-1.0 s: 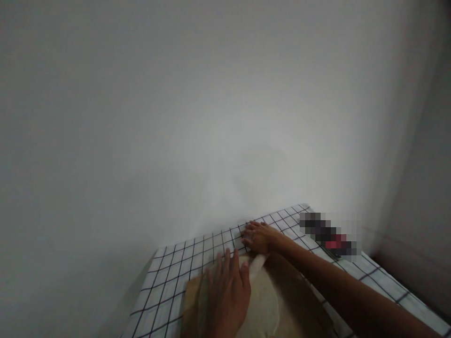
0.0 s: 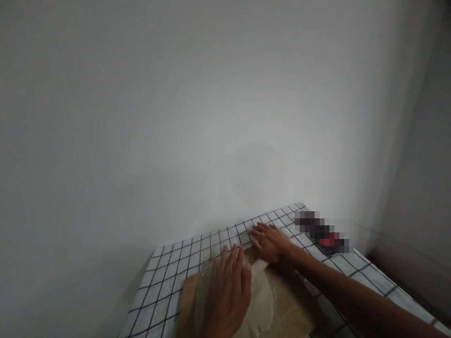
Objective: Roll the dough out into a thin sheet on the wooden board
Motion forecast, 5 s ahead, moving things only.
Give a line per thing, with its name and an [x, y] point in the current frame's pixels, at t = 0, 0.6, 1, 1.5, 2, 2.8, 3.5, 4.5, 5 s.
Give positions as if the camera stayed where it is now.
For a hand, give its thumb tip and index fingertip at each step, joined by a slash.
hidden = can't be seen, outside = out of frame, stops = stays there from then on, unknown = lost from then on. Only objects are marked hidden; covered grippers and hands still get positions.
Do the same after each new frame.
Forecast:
wooden rolling pin: [254, 269] [245, 261] [254, 266] [271, 287] [283, 308] [259, 231] [271, 218] [257, 266] [258, 312]
flat sheet of dough: [243, 297] [243, 297] [243, 297] [243, 297] [243, 297] [236, 298] [232, 276] [235, 306] [241, 300]
left hand: [246, 275]/[245, 254] [232, 262]/[232, 249] [243, 268]/[241, 248] [271, 310]/[264, 276] [269, 327]/[266, 296] [224, 265]/[220, 262] [248, 321]/[251, 296] outside [233, 314]/[234, 282]
right hand: [252, 241]/[247, 234] [241, 234]/[238, 231] [251, 240]/[248, 232] [277, 267]/[267, 253] [302, 311]/[286, 299] [275, 247]/[272, 241] [283, 235]/[279, 229] [273, 260]/[282, 273] [269, 273]/[259, 267]

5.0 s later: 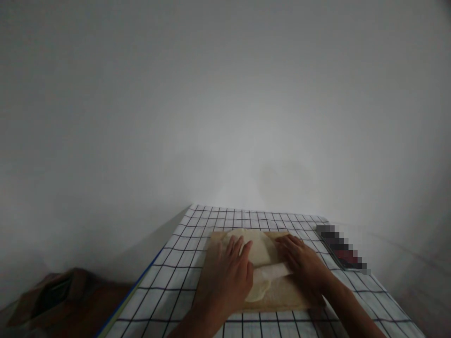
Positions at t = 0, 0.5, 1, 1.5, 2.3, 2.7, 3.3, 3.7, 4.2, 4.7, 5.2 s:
wooden rolling pin: [268, 272] [270, 275] [273, 288] [270, 267] [271, 268] [267, 261] [270, 261] [271, 266] [270, 259] stops
left hand: [249, 263]/[254, 245] [253, 263]/[257, 243] [258, 281]/[260, 251] [256, 250]/[255, 233] [258, 250]/[257, 238] [255, 243]/[254, 233] [258, 250]/[255, 238] [261, 247]/[260, 235] [262, 243]/[257, 231] [259, 239]/[256, 227] [225, 220]/[228, 219]
right hand: [284, 250]/[275, 245] [285, 262]/[275, 246] [297, 292]/[286, 262] [280, 248]/[272, 236] [282, 249]/[277, 243] [277, 238]/[274, 235] [282, 250]/[273, 247] [287, 253]/[282, 245] [282, 241]/[276, 236] [278, 233]/[275, 231] [278, 240]/[276, 246]

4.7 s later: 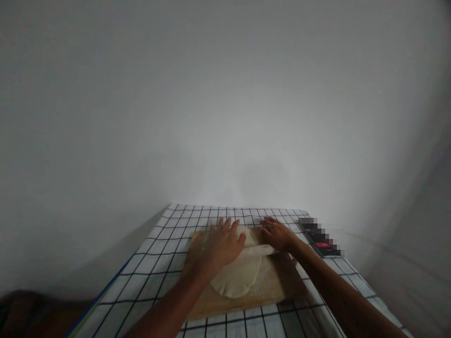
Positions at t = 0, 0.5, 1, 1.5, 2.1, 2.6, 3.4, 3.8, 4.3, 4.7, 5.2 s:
wooden rolling pin: [254, 251] [254, 254] [263, 234] [271, 216] [261, 231] [266, 225] [247, 244] [247, 236] [252, 243] [254, 238] [255, 240]
left hand: [243, 236]/[240, 224] [208, 218]/[211, 218] [215, 229]/[216, 231] [225, 227]/[223, 228] [224, 227]/[230, 222] [243, 250]/[245, 229] [240, 236]/[242, 221] [237, 226]/[237, 215] [244, 231]/[242, 218] [244, 228]/[242, 218] [247, 229]/[248, 218]
right hand: [263, 228]/[259, 226] [263, 234]/[261, 241] unknown

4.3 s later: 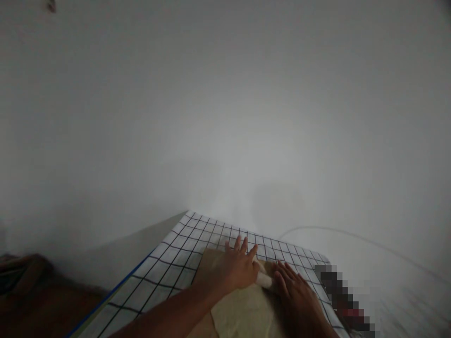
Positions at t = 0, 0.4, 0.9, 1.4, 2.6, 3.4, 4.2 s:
left hand: [258, 263]/[258, 246] [258, 259]/[257, 246] [261, 261]/[263, 248] [259, 266]/[255, 254] [261, 272]/[257, 255] [257, 268]/[252, 255] [257, 259]/[252, 249]
right hand: [280, 290]/[270, 273] [277, 265]/[269, 255] [284, 278]/[272, 265] [280, 270]/[270, 262] [277, 272]/[271, 265] [274, 261]/[272, 257] [274, 261]/[267, 255]

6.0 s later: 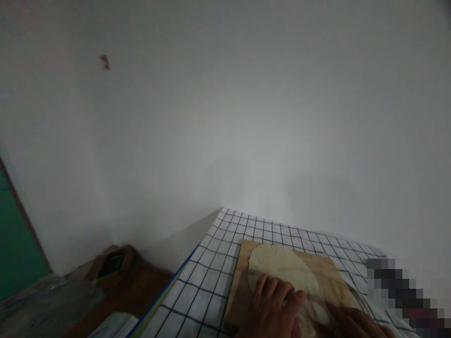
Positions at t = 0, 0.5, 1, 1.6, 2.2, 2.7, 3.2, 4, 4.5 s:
wooden rolling pin: [315, 314] [285, 279] [287, 271] [285, 296] [292, 272] [287, 283] [279, 308] [288, 269] [287, 294]
left hand: [306, 333]/[306, 300] [275, 255]/[277, 240] [284, 249]/[282, 235] [269, 292]/[275, 267] [290, 242]/[288, 235] [277, 262]/[281, 248] [258, 326]/[275, 297] [278, 248]/[280, 236] [276, 291]/[284, 270]

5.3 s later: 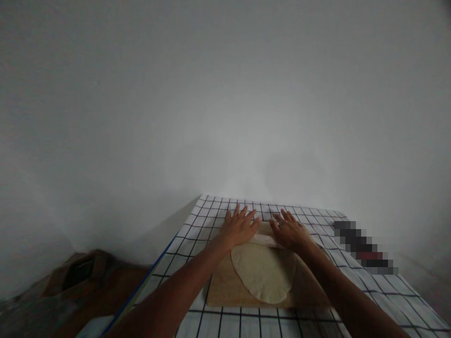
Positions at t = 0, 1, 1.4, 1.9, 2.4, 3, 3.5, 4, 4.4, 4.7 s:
wooden rolling pin: [266, 240] [261, 272] [302, 206] [315, 206] [337, 203] [340, 205] [323, 207] [297, 246] [297, 248] [297, 250]
flat sheet of dough: [264, 262] [264, 262] [264, 256] [268, 246] [296, 201] [297, 252] [265, 252] [264, 258] stops
left hand: [260, 221]/[257, 212] [245, 281]/[251, 256] [279, 326]/[283, 276] [275, 267]/[276, 262] [319, 181]/[302, 188] [325, 195]/[311, 204] [286, 284]/[295, 257] [280, 245]/[283, 241] [286, 230]/[286, 218] [285, 232]/[283, 218]
right hand: [272, 221]/[273, 215] [282, 285]/[268, 270] [317, 226]/[311, 216] [325, 224]/[319, 214] [341, 218]/[336, 211] [343, 219]/[337, 213] [331, 221]/[323, 225] [320, 233]/[315, 235] [312, 233]/[305, 226] [310, 234]/[302, 224]

